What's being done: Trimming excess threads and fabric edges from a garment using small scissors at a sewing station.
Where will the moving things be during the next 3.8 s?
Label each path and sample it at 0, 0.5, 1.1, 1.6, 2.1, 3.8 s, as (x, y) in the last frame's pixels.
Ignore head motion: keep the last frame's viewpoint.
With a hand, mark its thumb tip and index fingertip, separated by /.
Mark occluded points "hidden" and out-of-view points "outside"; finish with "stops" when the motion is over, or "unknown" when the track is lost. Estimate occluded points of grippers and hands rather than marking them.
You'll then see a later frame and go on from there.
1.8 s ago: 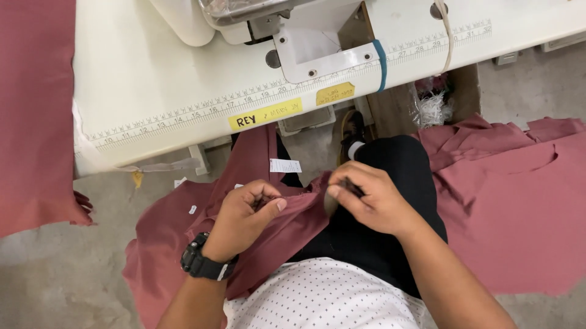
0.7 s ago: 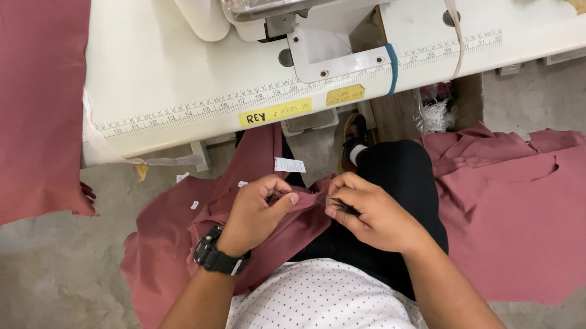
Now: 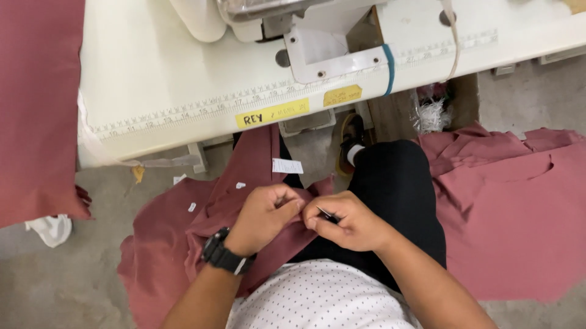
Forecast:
small black thread snips: (330, 217) (366, 191) (329, 196) (312, 190) (298, 185) (526, 97)
left hand: (301, 200)/(306, 205) (276, 198)/(279, 193) (288, 218)/(284, 189) (247, 216)/(246, 186) (241, 245)/(244, 215) unknown
right hand: (307, 220)/(303, 226) (345, 192)/(341, 194) (304, 209)/(307, 211) (544, 164)/(547, 168) (288, 212)/(273, 198) (514, 97)/(518, 101)

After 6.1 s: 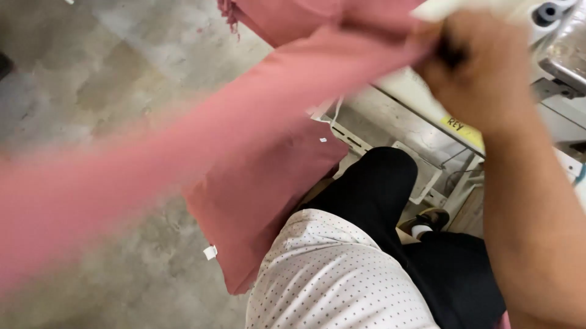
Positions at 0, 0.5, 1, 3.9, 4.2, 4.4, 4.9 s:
small black thread snips: (449, 50) (430, 145) (472, 153) hidden hidden hidden hidden
dusty pink garment: (247, 114) (287, 200) (257, 181) hidden hidden hidden hidden
right hand: (422, 55)/(450, 58) (411, 150)/(401, 151) (446, 156)/(451, 155) (490, 261)/(490, 255) (488, 256)/(499, 256) (491, 258)/(489, 256) (477, 253)/(478, 254)

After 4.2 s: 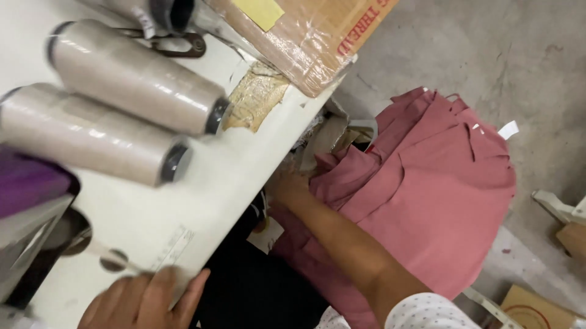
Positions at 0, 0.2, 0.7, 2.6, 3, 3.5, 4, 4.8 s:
small black thread snips: hidden hidden hidden hidden (136, 308) outside outside outside
right hand: (269, 199)/(273, 166) (269, 211)/(271, 186) (267, 212)/(271, 187) (94, 193)/(85, 187) (129, 319)/(118, 307) outside outside outside

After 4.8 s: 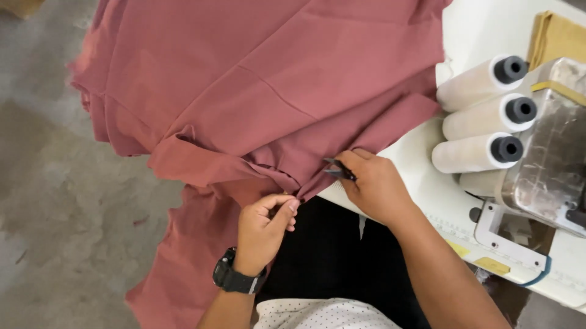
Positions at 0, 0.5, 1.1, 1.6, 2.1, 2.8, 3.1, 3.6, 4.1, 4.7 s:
small black thread snips: (341, 170) (331, 214) (387, 204) (427, 216) (427, 228) (459, 257) (464, 268) (439, 253) (502, 245) (437, 242)
dusty pink garment: (284, 96) (276, 104) (286, 108) (296, 95) (296, 112) (334, 129) (354, 132) (381, 140) (354, 139) (343, 137)
left hand: (295, 202)/(299, 202) (309, 216)/(309, 216) (326, 226)/(306, 218) (402, 126)/(380, 118) (345, 237)/(351, 234) (430, 256)/(417, 254) (435, 247)/(425, 250) (449, 261)/(434, 262) (412, 243)/(410, 243) (401, 228)/(400, 229)
right hand: (345, 179)/(336, 166) (338, 223)/(337, 200) (379, 208)/(386, 186) (414, 216)/(424, 197) (383, 246)/(393, 201) (434, 253)/(436, 250) (467, 272)/(435, 251) (443, 258)/(432, 272) (470, 236)/(465, 239) (437, 253)/(449, 227)

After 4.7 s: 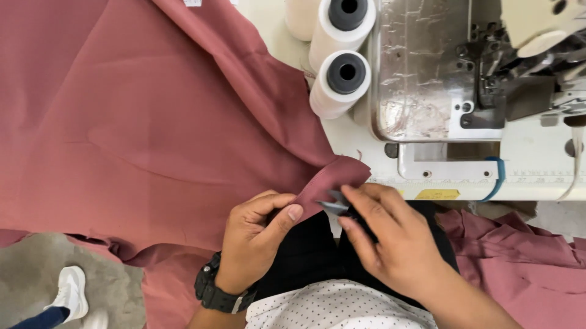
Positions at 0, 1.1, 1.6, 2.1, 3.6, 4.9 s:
small black thread snips: (341, 207) (325, 206) (324, 207) (324, 208) (366, 187) (342, 204)
dusty pink garment: (179, 137) (175, 141) (174, 142) (173, 140) (176, 132) (166, 141)
left hand: (298, 207)/(303, 206) (303, 212)/(311, 207) (301, 210)/(312, 203) (304, 210)/(313, 206) (317, 206)/(302, 227) (304, 211)/(313, 196)
right hand: (346, 219)/(348, 186) (328, 217)/(328, 191) (328, 215)/(332, 199) (327, 214)/(332, 198) (328, 188)/(330, 196) (343, 215)/(345, 183)

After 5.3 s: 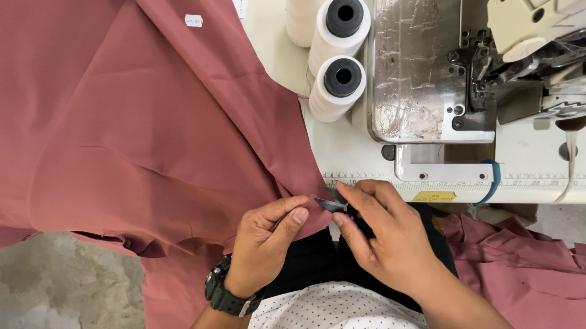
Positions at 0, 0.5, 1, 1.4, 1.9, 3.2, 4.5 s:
small black thread snips: (339, 205) (340, 210) (359, 199) (338, 214) (337, 215) (351, 222) (340, 218)
left hand: (303, 211)/(313, 199) (304, 210)/(308, 214) (308, 213)/(308, 223) (312, 215)/(314, 227) (313, 217)/(319, 225) (308, 214)/(305, 219) (311, 219)/(321, 221)
right hand: (339, 214)/(341, 184) (332, 219)/(331, 191) (351, 213)/(355, 182) (339, 224)/(339, 194) (341, 226)/(339, 196) (345, 235)/(347, 203) (333, 228)/(333, 198)

